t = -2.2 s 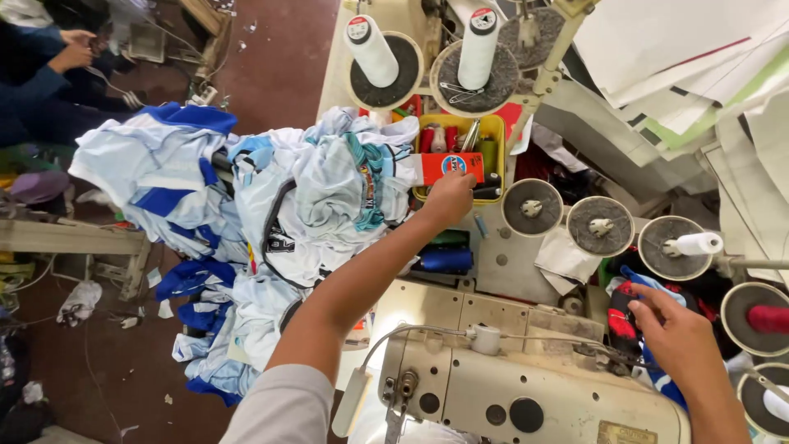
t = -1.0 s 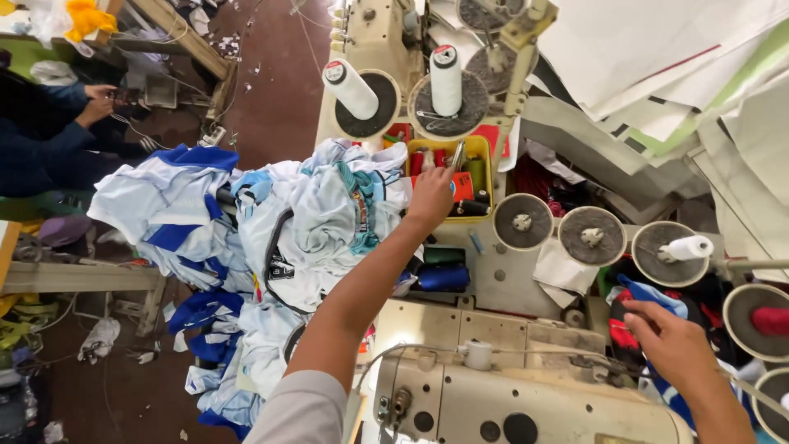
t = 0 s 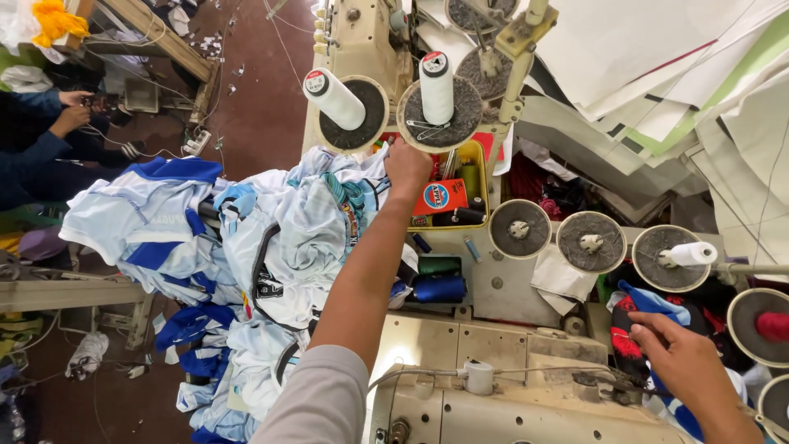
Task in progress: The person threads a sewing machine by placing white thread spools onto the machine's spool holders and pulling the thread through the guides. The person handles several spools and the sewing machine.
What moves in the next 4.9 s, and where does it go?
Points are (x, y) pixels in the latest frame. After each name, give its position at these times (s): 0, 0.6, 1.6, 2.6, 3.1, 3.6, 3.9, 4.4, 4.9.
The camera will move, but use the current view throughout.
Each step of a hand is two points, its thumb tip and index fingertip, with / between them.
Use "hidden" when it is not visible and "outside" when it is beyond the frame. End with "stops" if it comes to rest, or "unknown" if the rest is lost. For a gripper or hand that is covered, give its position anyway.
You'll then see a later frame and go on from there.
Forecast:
small white thread spool: hidden hidden (431, 187) (591, 317) (635, 277) (618, 238) (618, 251) stops
left hand: (421, 156)/(414, 149) (428, 165)/(427, 139) (430, 195)/(430, 176) (600, 306)/(597, 303) (559, 248)/(544, 253) (589, 225)/(582, 237) (598, 222)/(591, 232) (624, 231)/(618, 239) (731, 185)/(759, 137)
right hand: (636, 330)/(628, 318) (638, 328)/(630, 321) (634, 326)/(626, 316) (590, 324)/(597, 291) (628, 291)/(650, 268) (615, 249)/(617, 220) (613, 261)/(612, 227) (624, 255)/(630, 239) (664, 260)/(662, 255)

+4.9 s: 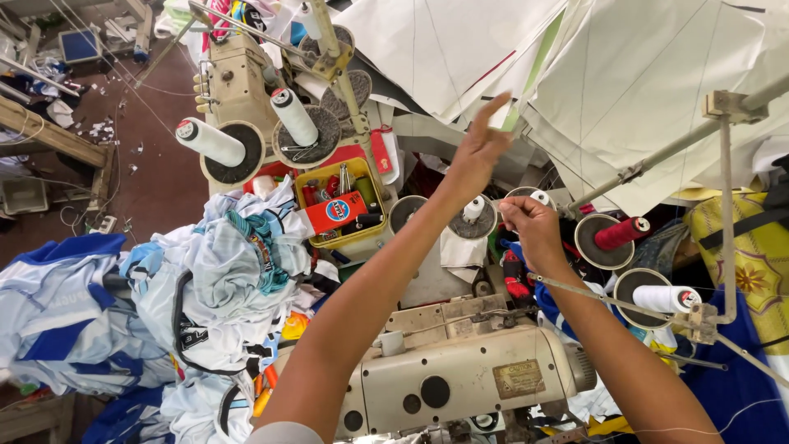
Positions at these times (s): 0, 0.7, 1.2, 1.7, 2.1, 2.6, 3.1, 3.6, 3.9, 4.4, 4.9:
left hand: (501, 136)/(504, 101) (455, 220)/(458, 218) (444, 244)/(446, 243) (422, 246)/(426, 252) (465, 218)/(476, 245) (472, 205)/(466, 205) (482, 207)/(471, 210) (482, 230)/(476, 230) (478, 229)/(472, 232) (478, 222)/(483, 219) (489, 217)/(492, 220)
right hand: (502, 205)/(500, 203) (455, 221)/(449, 222) (453, 238)/(452, 240) (453, 248)/(453, 248) (461, 251)/(455, 246) (495, 217)/(496, 213) (490, 229)/(489, 223) (489, 228)/(489, 222) (500, 230)/(508, 199) (496, 235)/(517, 188) (495, 227)/(520, 185)

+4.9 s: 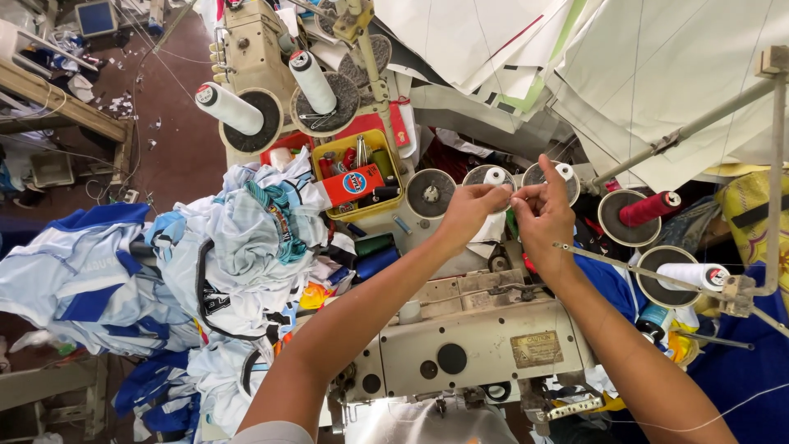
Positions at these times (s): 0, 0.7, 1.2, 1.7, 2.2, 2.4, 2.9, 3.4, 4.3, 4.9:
orange Apple-brand box: (349, 185) (349, 185) (349, 185) (349, 185) (349, 185) (349, 185) (349, 185) (319, 161) (345, 175) (345, 175)
left hand: (512, 190)/(514, 194) (487, 183)/(488, 186) (417, 237)/(410, 242) (353, 140)/(356, 150) (347, 160)/(349, 160) (356, 153)/(368, 146) (356, 167)/(353, 165) (324, 162)/(312, 151) (286, 217)/(277, 200) (305, 204)/(298, 218)
right hand: (517, 202)/(545, 157) (524, 211)/(539, 175) (508, 254)/(506, 244) (503, 254)/(502, 247) (502, 262)/(499, 252) (502, 262)/(500, 253) (503, 260)/(500, 252) (502, 259)/(499, 251) (508, 263)/(505, 253) (510, 258)/(509, 252)

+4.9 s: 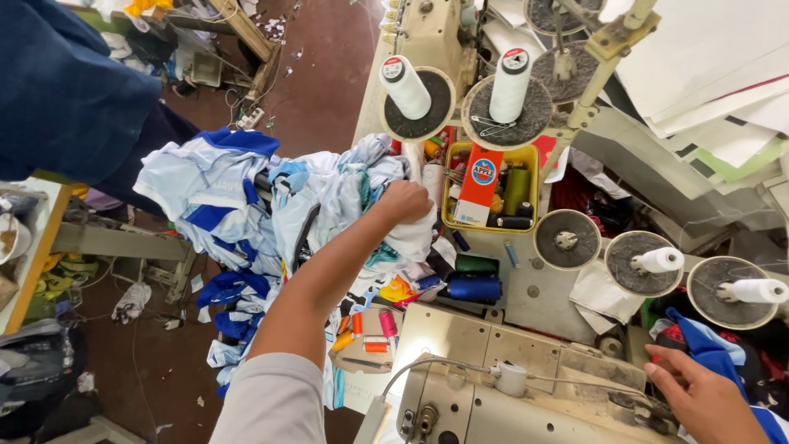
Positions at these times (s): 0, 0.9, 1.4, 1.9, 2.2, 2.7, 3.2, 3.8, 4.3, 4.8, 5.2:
large white thread spool: (432, 181) (432, 176) (417, 215) (603, 340) (625, 333) (644, 333) (660, 316) (630, 263) (597, 235) (587, 246) (581, 245)
white and pale blue jersey with teal trim: (357, 201) (359, 199) (377, 226) stops
left hand: (426, 198)/(414, 210) (431, 207)/(436, 184) (396, 208)/(401, 191) (603, 320)/(612, 288) (564, 295)/(589, 272) (558, 300)/(566, 294) (562, 294)/(566, 292) (518, 290)/(517, 293) (548, 270)/(544, 269) (588, 259)/(585, 255) (620, 245)/(624, 243)
right hand: (651, 365)/(648, 352) (654, 362)/(650, 351) (642, 363)/(633, 346) (622, 349)/(611, 289) (641, 346)/(607, 297) (681, 338)/(616, 307) (690, 301)/(629, 295) (630, 265)/(666, 246) (595, 261)/(623, 227) (613, 275)/(609, 232) (625, 256)/(627, 248)

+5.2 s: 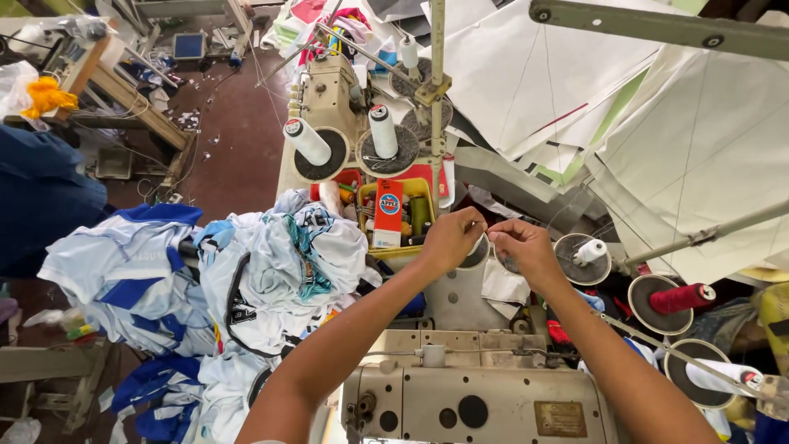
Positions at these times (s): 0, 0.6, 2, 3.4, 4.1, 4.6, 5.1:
left hand: (483, 225)/(485, 224) (463, 175)/(472, 178) (423, 282)/(425, 287) (473, 230)/(465, 232) (473, 262)/(466, 265) (479, 259)/(478, 258) (476, 263)/(482, 261)
right hand: (490, 235)/(491, 229) (507, 227)/(507, 223) (448, 281)/(448, 281) (480, 257)/(478, 250) (484, 266)/(479, 259) (492, 272)/(498, 229) (488, 264)/(512, 219)

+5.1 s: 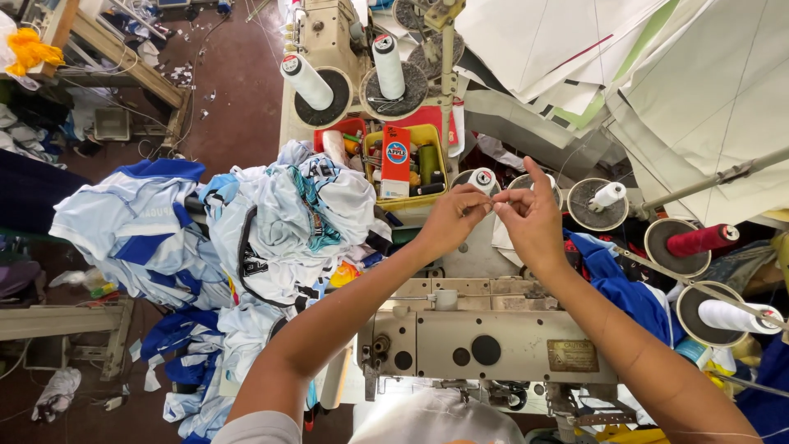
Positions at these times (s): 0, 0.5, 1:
left hand: (489, 208)/(495, 206) (486, 187)/(487, 189) (420, 204)/(427, 191)
right hand: (502, 209)/(529, 159) (506, 211)/(524, 170) (579, 238)/(574, 218)

